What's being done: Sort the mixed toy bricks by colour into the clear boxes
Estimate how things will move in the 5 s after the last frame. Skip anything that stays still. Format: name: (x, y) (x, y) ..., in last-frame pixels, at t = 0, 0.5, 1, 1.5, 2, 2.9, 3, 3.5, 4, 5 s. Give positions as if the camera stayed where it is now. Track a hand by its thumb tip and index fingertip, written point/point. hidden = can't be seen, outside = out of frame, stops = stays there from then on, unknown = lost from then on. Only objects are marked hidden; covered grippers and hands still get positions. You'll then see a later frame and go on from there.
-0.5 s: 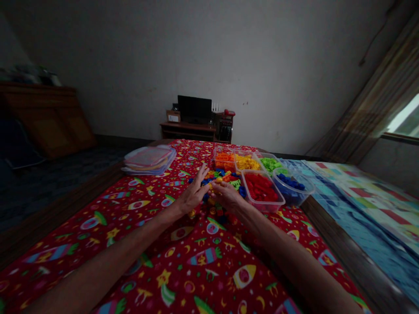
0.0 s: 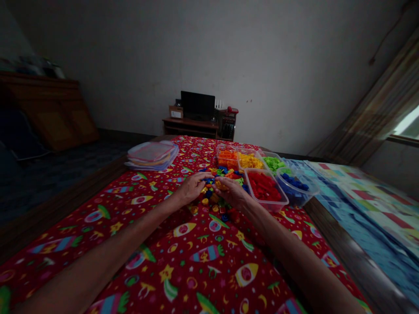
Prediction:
handful of yellow bricks: (236, 164) (248, 152) hidden hidden hidden hidden hidden hidden hidden hidden
handful of yellow bricks: hidden hidden hidden hidden (215, 186) (217, 190) (215, 196) (216, 189) (218, 185) (237, 169)
left hand: (205, 182)/(214, 179) (197, 180)/(207, 178) (195, 180)/(204, 179) (204, 192)/(208, 189) (200, 190)/(206, 185) (198, 198)/(201, 198) (193, 206)/(198, 209) (198, 194)/(199, 197) (204, 182)/(208, 178) (186, 174)/(190, 163)

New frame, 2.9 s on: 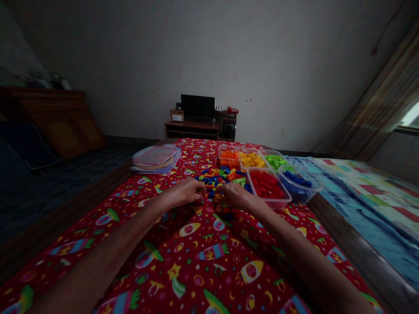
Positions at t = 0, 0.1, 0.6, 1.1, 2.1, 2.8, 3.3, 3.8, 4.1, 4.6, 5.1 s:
handful of yellow bricks: (220, 190) (218, 196) (218, 189) (220, 185) (239, 169) hidden hidden hidden hidden hidden hidden
left hand: (201, 198)/(205, 199) (197, 207)/(202, 209) (201, 195)/(203, 197) (206, 182)/(210, 179) (189, 176)/(193, 165) (197, 184)/(200, 175) (198, 183)/(203, 183) (204, 192)/(208, 187) (206, 186)/(209, 181) (206, 183)/(209, 179) (204, 199)/(203, 199)
right hand: (219, 199)/(218, 197) (220, 200)/(219, 199) (218, 187)/(221, 193) (217, 183)/(217, 182) (231, 167)/(234, 168) (249, 140)/(247, 140) (220, 180)/(214, 184) (213, 190)/(212, 191) (216, 187)/(213, 183) (212, 187)/(210, 186) (213, 184)/(213, 184)

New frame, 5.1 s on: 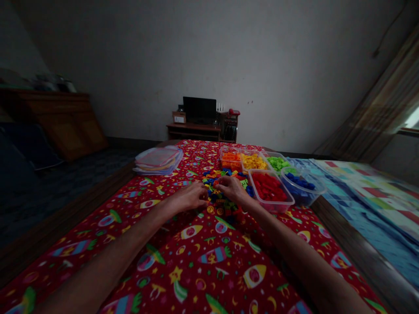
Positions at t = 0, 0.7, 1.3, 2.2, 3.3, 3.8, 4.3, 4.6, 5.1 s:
orange toy brick: hidden hidden (233, 178) hidden (231, 175) (227, 171) hidden hidden hidden
left hand: (206, 201)/(205, 201) (214, 188)/(211, 190) (194, 175)/(195, 179) (192, 182)/(196, 180) (200, 181)/(205, 177) (204, 181)/(204, 179) (204, 181)/(205, 180) (202, 178)/(203, 173) (204, 176)/(207, 175)
right hand: (215, 186)/(215, 186) (212, 191)/(210, 188) (229, 162)/(226, 162) (217, 179)/(212, 179) (232, 173)/(230, 176) (230, 167)/(232, 175) unknown

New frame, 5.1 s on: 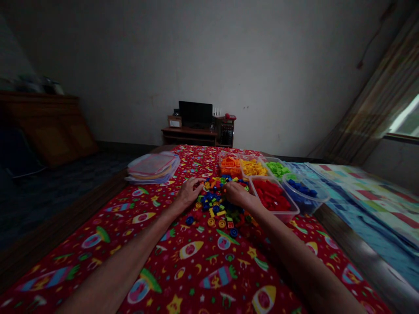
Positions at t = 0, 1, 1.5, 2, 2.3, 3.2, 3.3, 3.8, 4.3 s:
handful of orange bricks: hidden (215, 184) (219, 183) (226, 159) hidden hidden hidden hidden hidden
left hand: (204, 185)/(207, 183) (216, 186)/(212, 176) (207, 180)/(210, 177) (196, 183)/(200, 180) (194, 183)/(198, 178) (195, 184)/(200, 179) (195, 184)/(200, 179) (203, 187)/(208, 182) (211, 190)/(216, 189)
right hand: (226, 192)/(223, 192) (216, 186)/(211, 181) (220, 188)/(214, 185) (224, 157)/(223, 155) (209, 171)/(209, 172) (213, 175)/(211, 176) (205, 178)/(205, 174) (216, 187)/(209, 188) (228, 190)/(217, 187)

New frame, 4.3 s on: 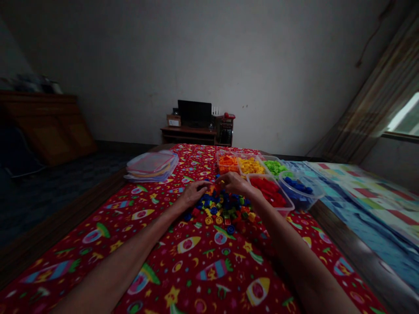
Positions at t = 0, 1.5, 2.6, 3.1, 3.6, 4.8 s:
left hand: (208, 188)/(213, 186) (206, 186)/(210, 183) (193, 184)/(198, 180) (195, 182)/(199, 178) (195, 183)/(200, 179) (199, 183)/(202, 177)
right hand: (225, 188)/(214, 184) (218, 192)/(215, 192) (227, 179)/(229, 177) (213, 189)/(213, 185) unknown

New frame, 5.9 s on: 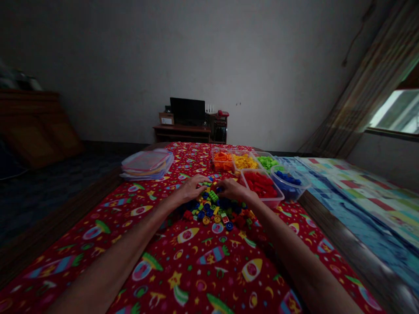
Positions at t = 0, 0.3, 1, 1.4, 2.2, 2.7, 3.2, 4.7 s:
left hand: (207, 187)/(212, 185) (210, 194)/(214, 189) (196, 184)/(198, 183) (184, 190)/(182, 192) (192, 202)/(198, 199) (205, 193)/(206, 191) (218, 184)/(216, 178) (203, 182)/(203, 182)
right hand: (220, 194)/(213, 189) (225, 188)/(216, 185) (224, 183)/(216, 179) (219, 195)/(216, 198) (218, 194)/(215, 197) (208, 193)/(206, 182) (212, 189)/(207, 182) (213, 190)/(209, 177)

